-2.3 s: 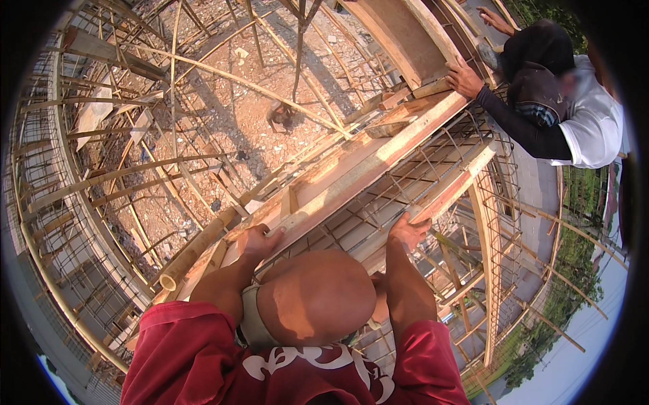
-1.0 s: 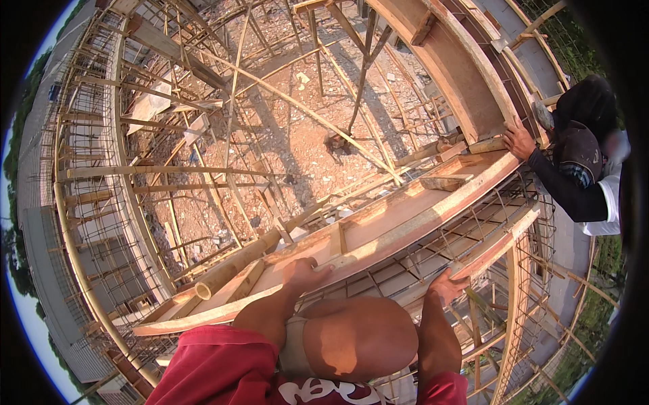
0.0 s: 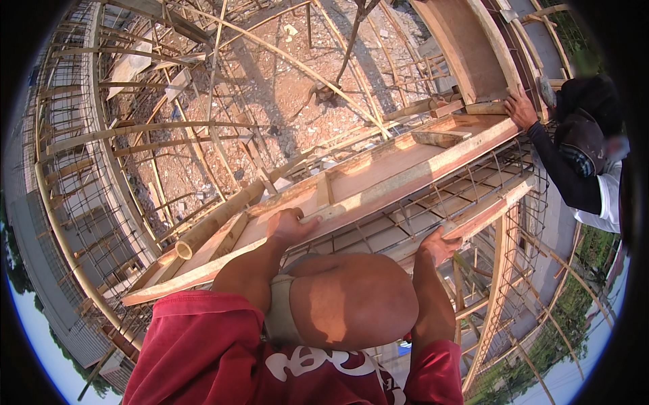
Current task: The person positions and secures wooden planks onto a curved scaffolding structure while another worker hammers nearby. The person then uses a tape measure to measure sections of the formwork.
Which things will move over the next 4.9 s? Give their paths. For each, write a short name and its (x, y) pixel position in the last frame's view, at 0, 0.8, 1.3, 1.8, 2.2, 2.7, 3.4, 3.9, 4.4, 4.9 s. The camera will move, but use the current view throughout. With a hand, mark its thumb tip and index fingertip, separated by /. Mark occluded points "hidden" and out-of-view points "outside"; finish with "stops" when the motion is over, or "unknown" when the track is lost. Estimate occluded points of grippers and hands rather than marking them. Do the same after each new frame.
long wooden formwork panel: (355, 190) (354, 191) (356, 189) (355, 189) (358, 189) (379, 181) (377, 182) (367, 187) (358, 189) (359, 191)

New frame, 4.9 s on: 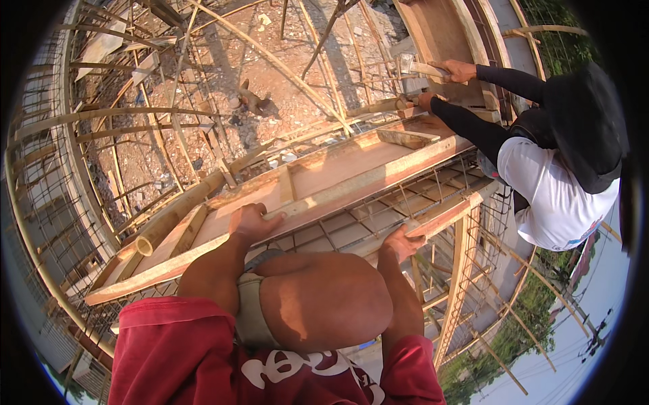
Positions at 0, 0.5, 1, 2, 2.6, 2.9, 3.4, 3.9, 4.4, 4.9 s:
long wooden formwork panel: (322, 186) (324, 188) (325, 188) (335, 181) (337, 176) (337, 176) (337, 175) (338, 175) (337, 175) (331, 179)

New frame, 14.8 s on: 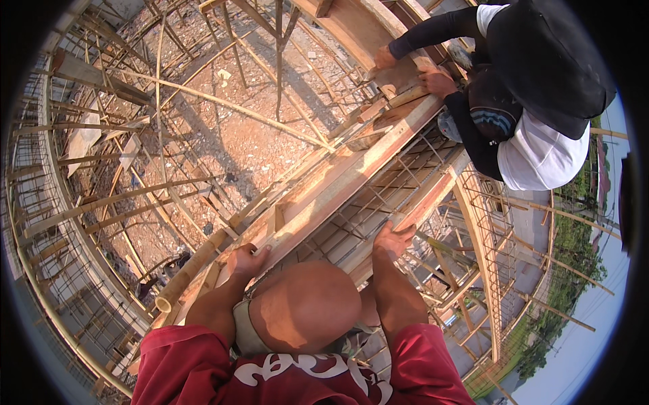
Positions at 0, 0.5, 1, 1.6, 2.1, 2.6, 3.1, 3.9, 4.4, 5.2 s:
long wooden formwork panel: (314, 199) (315, 200) (316, 199) (316, 200) (316, 199) (314, 200) (316, 200) (318, 203) (324, 189) (350, 155)
left hand: (269, 249)/(255, 250) (269, 248)/(255, 250) (268, 248)/(255, 250) (269, 248)/(254, 250) (269, 249)/(255, 250) (269, 248)/(255, 251) (270, 250)/(255, 253) (252, 250)/(248, 258) (247, 249)/(245, 256) (290, 133)/(286, 137)
right hand: (392, 222)/(418, 226) (391, 222)/(418, 227) (390, 223)/(417, 227) (391, 223)/(418, 226) (391, 222)/(418, 226) (391, 222)/(417, 227) (389, 223)/(416, 227) (367, 230)/(410, 232) (368, 230)/(410, 232) (362, 225)/(402, 225)

